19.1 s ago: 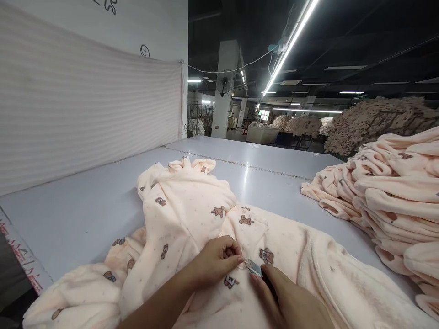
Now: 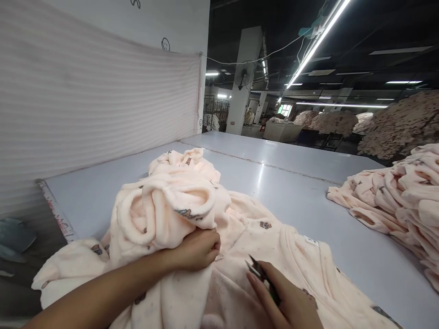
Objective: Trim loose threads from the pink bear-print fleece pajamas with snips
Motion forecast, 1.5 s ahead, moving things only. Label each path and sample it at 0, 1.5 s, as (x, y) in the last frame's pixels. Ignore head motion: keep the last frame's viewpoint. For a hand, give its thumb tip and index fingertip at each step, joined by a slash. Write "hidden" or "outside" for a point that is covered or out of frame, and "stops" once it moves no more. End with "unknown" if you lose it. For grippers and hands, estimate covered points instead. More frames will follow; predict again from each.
black-handled thread snips: (262, 276) (230, 260)
right hand: (243, 271)/(249, 280) (227, 260)/(234, 271)

